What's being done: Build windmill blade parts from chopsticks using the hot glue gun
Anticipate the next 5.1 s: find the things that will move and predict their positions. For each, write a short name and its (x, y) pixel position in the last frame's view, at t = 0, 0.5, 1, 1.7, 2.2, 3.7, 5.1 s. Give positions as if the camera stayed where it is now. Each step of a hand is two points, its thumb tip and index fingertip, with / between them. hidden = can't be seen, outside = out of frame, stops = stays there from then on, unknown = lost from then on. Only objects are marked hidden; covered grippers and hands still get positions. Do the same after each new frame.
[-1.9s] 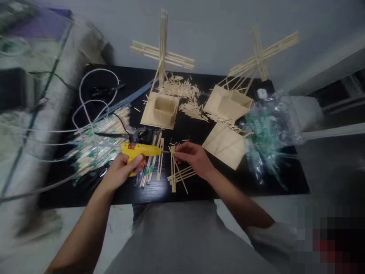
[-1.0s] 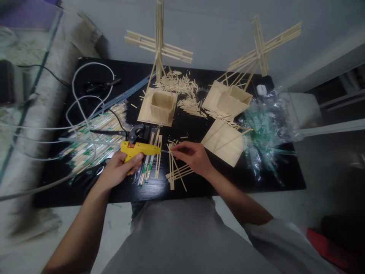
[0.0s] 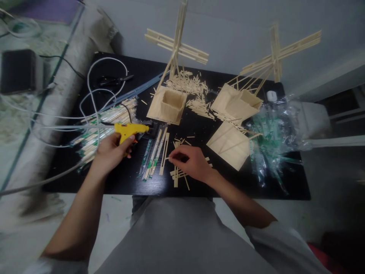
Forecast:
left hand: (137, 135)/(131, 143) (126, 144)/(123, 142) (163, 176)/(162, 165) (162, 175)/(162, 167) stops
right hand: (169, 159)/(169, 160) (165, 159)/(164, 161) (163, 161)/(162, 163) (162, 162)/(161, 165) (162, 164)/(161, 167) (162, 166)/(161, 168) (165, 167)/(162, 165)

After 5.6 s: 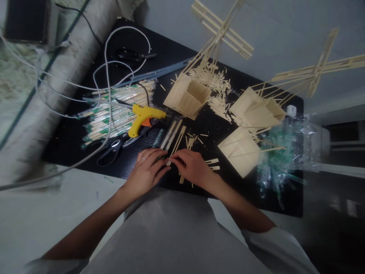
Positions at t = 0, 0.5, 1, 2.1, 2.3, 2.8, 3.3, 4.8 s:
right hand: (171, 158)/(170, 162) (170, 158)/(170, 161) (170, 158)/(170, 162) (186, 136)/(182, 131) (184, 134)/(180, 133) (184, 133)/(181, 134) (181, 142)/(178, 142) (183, 149)/(184, 150)

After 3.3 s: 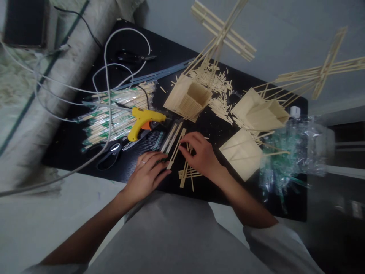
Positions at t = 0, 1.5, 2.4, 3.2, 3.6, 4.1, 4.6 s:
chopstick windmill blade: (185, 167) (185, 167) (188, 164) (200, 161) (195, 165) stops
left hand: (169, 170)/(169, 165) (169, 171)/(169, 165) (168, 171)/(165, 170) (165, 170)/(168, 171) (162, 166)/(164, 168) stops
right hand: (181, 145)/(179, 145) (184, 152)/(185, 153) (188, 154)/(193, 149) (199, 145)/(195, 138) (196, 151)/(193, 146) stops

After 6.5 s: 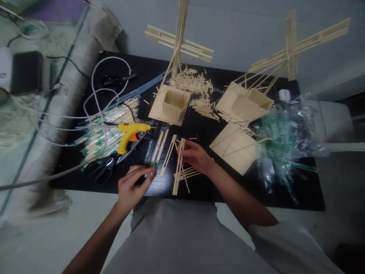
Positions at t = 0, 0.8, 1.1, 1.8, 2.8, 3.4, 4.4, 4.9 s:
chopstick windmill blade: (179, 167) (179, 166) (179, 167) (179, 166) (172, 153) stops
left hand: (153, 173)/(156, 171) (151, 173)/(155, 171) (146, 174)/(153, 173) (145, 172)/(152, 173) (162, 174)/(159, 182) (162, 173)/(161, 181) (163, 172)/(158, 184) (163, 172)/(159, 184)
right hand: (180, 153)/(179, 149) (180, 153)/(179, 149) (179, 153)/(179, 149) (179, 153)/(179, 150) (172, 148)/(177, 139) (174, 142)/(175, 134) (171, 139)/(175, 133) (171, 140)/(175, 133)

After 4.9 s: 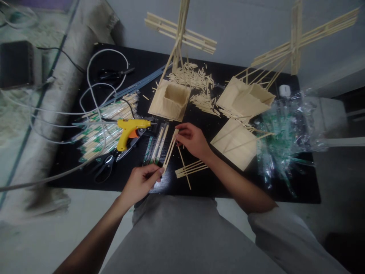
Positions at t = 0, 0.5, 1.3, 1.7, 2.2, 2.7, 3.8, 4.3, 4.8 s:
left hand: (164, 169)/(160, 181) (164, 168)/(160, 181) (165, 169)/(162, 177) (169, 165)/(163, 175) (170, 166)/(165, 174) (171, 165)/(164, 174) (167, 163)/(162, 174) (167, 164)/(165, 163) (171, 163)/(167, 165)

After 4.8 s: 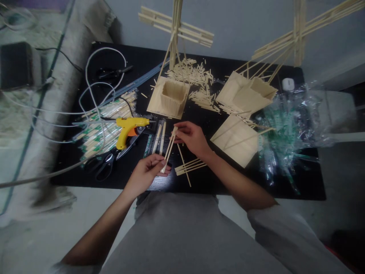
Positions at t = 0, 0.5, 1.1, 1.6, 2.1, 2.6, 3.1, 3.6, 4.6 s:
yellow hot glue gun: (128, 125) (128, 125) (129, 123) (128, 123) (126, 126) (139, 127) (143, 129) (148, 130) (146, 131)
left hand: (170, 160)/(167, 162) (170, 160)/(168, 163) (125, 134)/(122, 135) (131, 130)/(121, 128) (136, 133)/(132, 134) (146, 134)/(140, 145) (151, 136)/(142, 148) (154, 137)/(138, 151) (152, 139)/(141, 148)

